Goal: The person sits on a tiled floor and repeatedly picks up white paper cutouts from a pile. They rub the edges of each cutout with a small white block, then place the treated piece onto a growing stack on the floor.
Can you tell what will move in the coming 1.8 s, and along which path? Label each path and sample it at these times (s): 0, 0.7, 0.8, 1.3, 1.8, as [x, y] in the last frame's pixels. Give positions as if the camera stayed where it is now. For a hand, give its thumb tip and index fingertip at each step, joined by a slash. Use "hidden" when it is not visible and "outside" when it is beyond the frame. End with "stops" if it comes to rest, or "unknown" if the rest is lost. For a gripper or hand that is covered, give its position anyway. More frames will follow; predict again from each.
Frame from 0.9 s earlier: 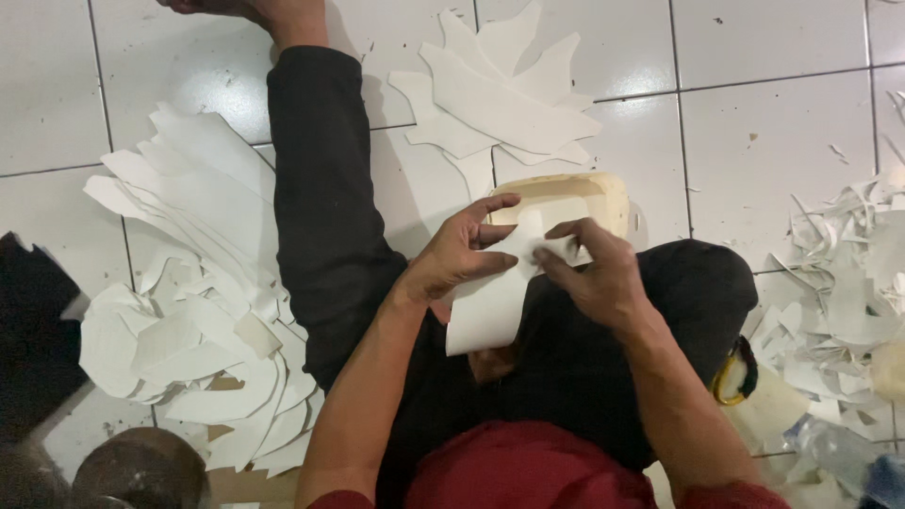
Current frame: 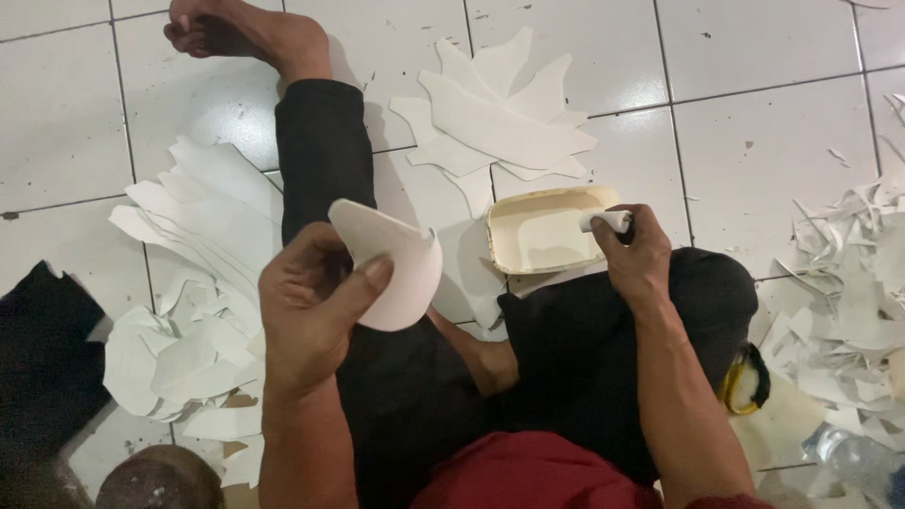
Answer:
white paper cutout: [396, 263] [460, 19] [485, 65] [497, 96] [494, 102]
left hand: [383, 271]/[369, 248] [455, 25]/[436, 17] [475, 89]/[457, 81] [481, 173]/[468, 158] [456, 188]/[444, 172]

